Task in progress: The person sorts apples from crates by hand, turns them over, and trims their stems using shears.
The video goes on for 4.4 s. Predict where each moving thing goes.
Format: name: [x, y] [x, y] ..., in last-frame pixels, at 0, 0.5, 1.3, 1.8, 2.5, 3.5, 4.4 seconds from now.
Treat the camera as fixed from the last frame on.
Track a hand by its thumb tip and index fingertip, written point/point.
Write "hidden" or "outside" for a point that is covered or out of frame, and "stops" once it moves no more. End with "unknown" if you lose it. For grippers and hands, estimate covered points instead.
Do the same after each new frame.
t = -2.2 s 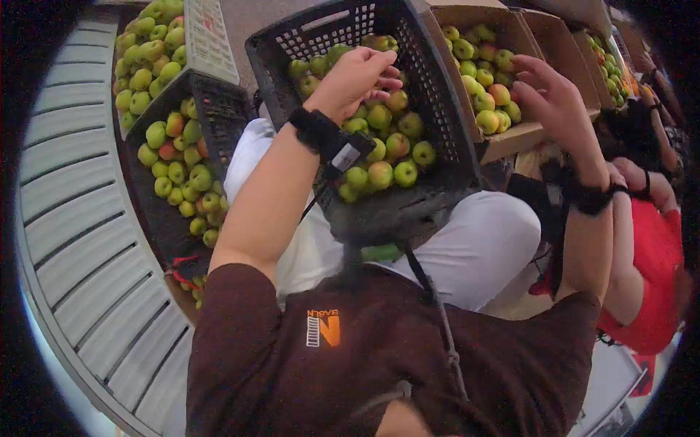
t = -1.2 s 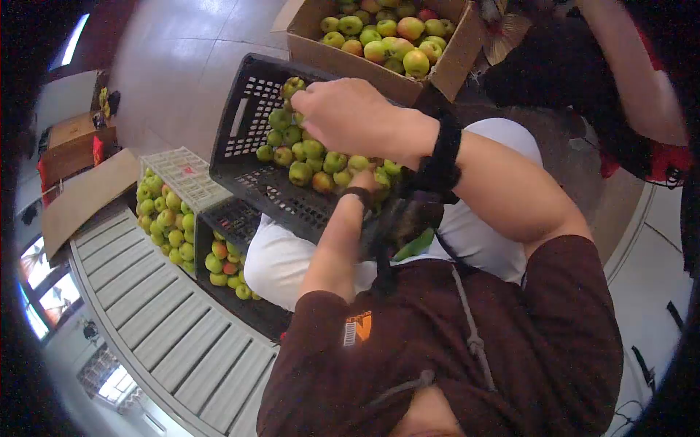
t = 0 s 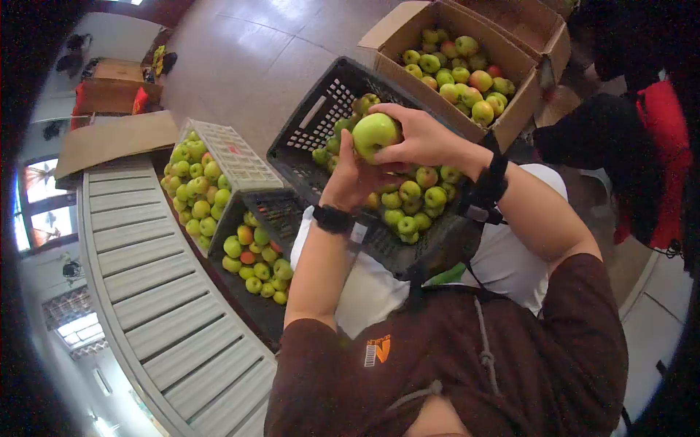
green apple with a faint blush: [375, 137] [367, 138] [497, 84] [483, 83] stops
left hand: [348, 128]/[391, 133] [357, 134]/[370, 135] [327, 116]/[339, 112] [325, 108]/[337, 107] [326, 112]/[334, 114] [435, 201]/[440, 192] [371, 121]/[405, 128]
right hand: [379, 152]/[373, 114] [369, 154]/[377, 121] [494, 87]/[505, 75] [484, 85]/[489, 70] [365, 99]/[363, 78] [423, 99]/[424, 95] [407, 138]/[394, 103]

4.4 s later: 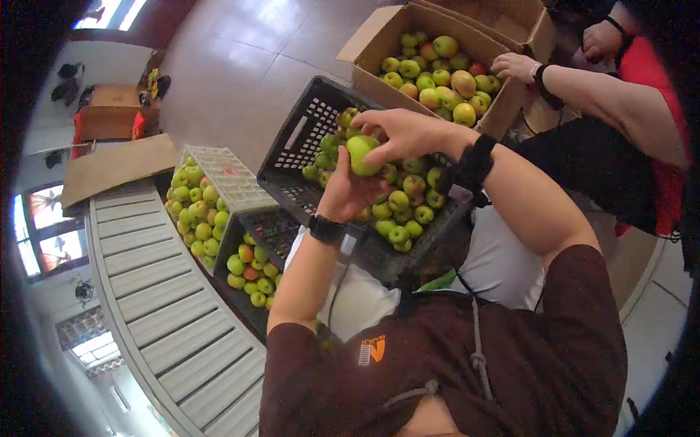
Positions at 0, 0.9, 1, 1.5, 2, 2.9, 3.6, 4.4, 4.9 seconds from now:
bright green apple: [364, 154] [447, 85] [448, 84] [431, 92] [447, 108] [454, 116] stops
yellow-green apple: hidden hidden hidden hidden hidden hidden [396, 201] [386, 158] [386, 153]
left hand: [338, 145]/[373, 148] [280, 145]/[297, 143] [274, 146]/[292, 143] [263, 142]/[280, 136] [271, 136]/[289, 132] [301, 151]/[313, 151] [401, 204]/[395, 194] [362, 154]/[392, 145] [299, 151]/[316, 147]
right hand: [367, 163]/[357, 126] [436, 82]/[451, 74] [438, 84]/[450, 75] [428, 99]/[429, 79] [447, 112]/[436, 101] [369, 169]/[352, 157] [415, 152]/[410, 143] [404, 174]/[392, 141] [403, 165]/[395, 137]

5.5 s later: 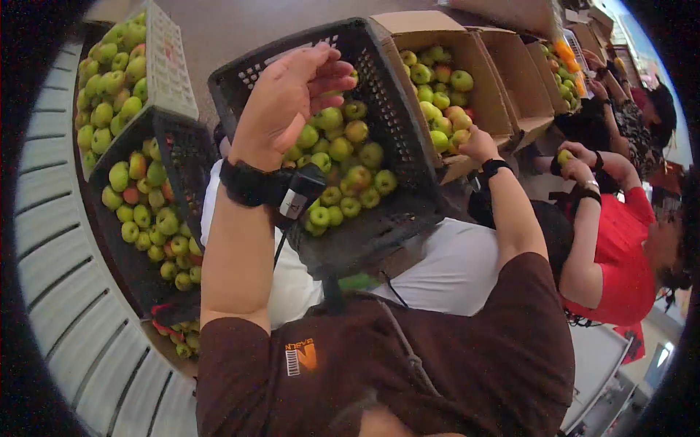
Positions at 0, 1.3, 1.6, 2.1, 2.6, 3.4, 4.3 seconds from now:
green apple: hidden hidden hidden [322, 208] [412, 170] [454, 125] [474, 137]
left hand: [318, 47]/[339, 56] [350, 123]/[346, 127] [328, 195]/[319, 181] [331, 221]/[327, 203] [403, 176]/[410, 144] [361, 84]/[361, 87] [356, 73]/[362, 77]
right hand: [462, 146]/[468, 129] [431, 148]/[441, 139] [452, 150]/[460, 144] [460, 144]/[457, 141] [434, 158]/[433, 140] [446, 134]/[464, 106] [471, 140]/[474, 129]

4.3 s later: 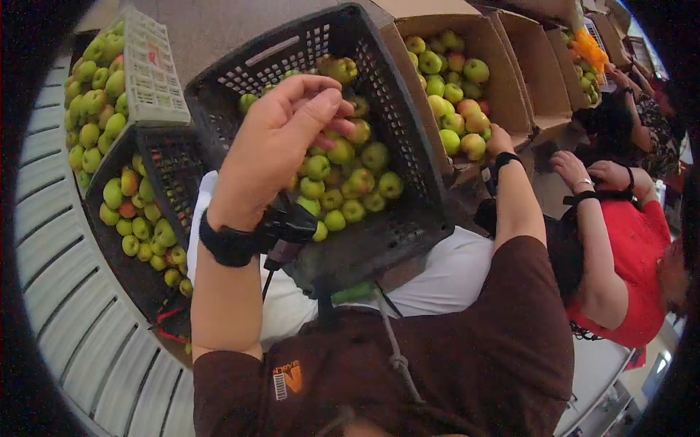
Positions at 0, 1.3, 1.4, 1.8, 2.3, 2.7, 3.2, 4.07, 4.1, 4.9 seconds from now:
large pale green apple: hidden hidden hidden hidden hidden [304, 144] [376, 181] [487, 114] [490, 112] [454, 115]
left hand: [330, 92]/[342, 92] [271, 130]/[275, 130] [271, 133]/[270, 131] [307, 125]/[294, 127] [278, 146]/[273, 142] [313, 142]/[302, 134] [360, 144]/[385, 153] [309, 98]/[336, 113] [300, 95]/[326, 107] [298, 76]/[313, 89]
right hand: [486, 138]/[489, 126] [397, 201]/[393, 181] [400, 194]/[398, 175] [409, 195]/[409, 185] [396, 198]/[397, 188] [398, 188]/[400, 178] [375, 215]/[401, 139] [477, 118]/[495, 102] [484, 112]/[498, 103] [451, 130]/[460, 100]

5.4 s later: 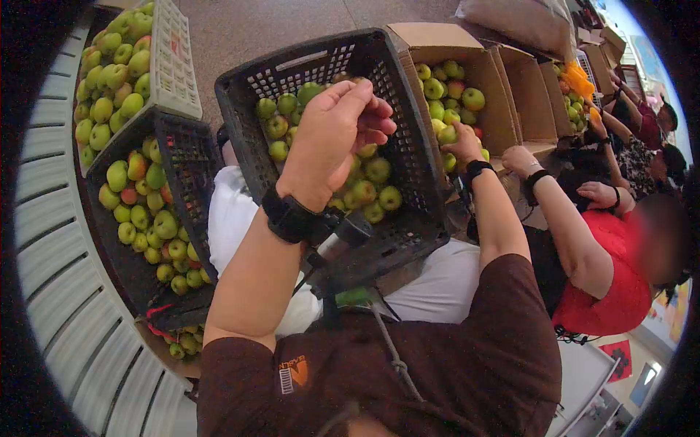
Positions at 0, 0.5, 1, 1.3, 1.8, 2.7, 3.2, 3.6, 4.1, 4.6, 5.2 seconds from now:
green apple with a red blush: hidden hidden hidden hidden hidden [345, 188] [400, 184] [396, 213] [427, 194] [471, 144] [440, 103]
left hand: [364, 83]/[374, 101] [351, 74]/[365, 100] [331, 77]/[352, 99] [342, 96]/[355, 119] [348, 174]/[341, 166] [350, 184]/[343, 177] [395, 172]/[406, 187] [388, 178]/[409, 185] [360, 94]/[381, 118] [332, 68]/[361, 89] [304, 49]/[339, 64]
right hand: [444, 149]/[454, 123] [452, 130]/[465, 108] [431, 229]/[436, 193] [403, 193]/[406, 179] [421, 234]/[424, 223] [402, 258]/[402, 244] [413, 256]/[408, 236] [399, 236]/[416, 195] [411, 210]/[441, 181] [464, 138]/[475, 133] [431, 98]/[445, 95]

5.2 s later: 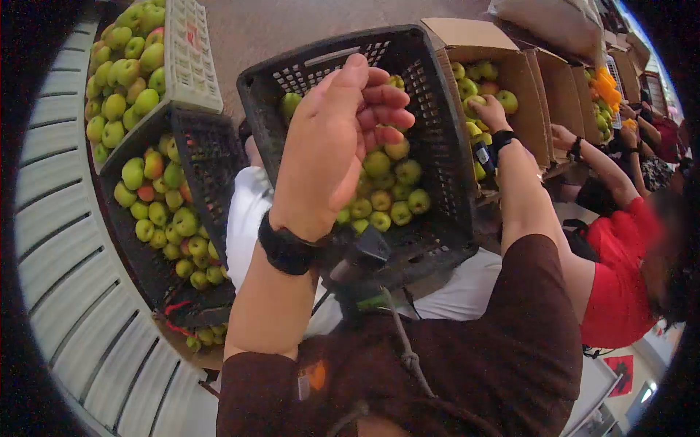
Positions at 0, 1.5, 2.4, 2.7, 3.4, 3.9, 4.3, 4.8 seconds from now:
green apple with a red blush: [475, 106] [466, 106] [471, 243] [443, 213] [458, 231] [447, 226] [453, 236] [447, 236]
left hand: [348, 60]/[387, 78] [320, 68]/[348, 84] [463, 239]/[477, 208] [431, 187]/[458, 186] [461, 204]/[475, 216] [455, 199]/[470, 216] [469, 219]/[480, 240] [460, 238]/[474, 230]
right hand: [467, 101]/[480, 98] [460, 117]/[459, 96] [462, 274]/[496, 222] [430, 244]/[469, 189] [469, 252]/[474, 208] [466, 243]/[466, 196] [472, 242]/[475, 197] [469, 234]/[466, 196]

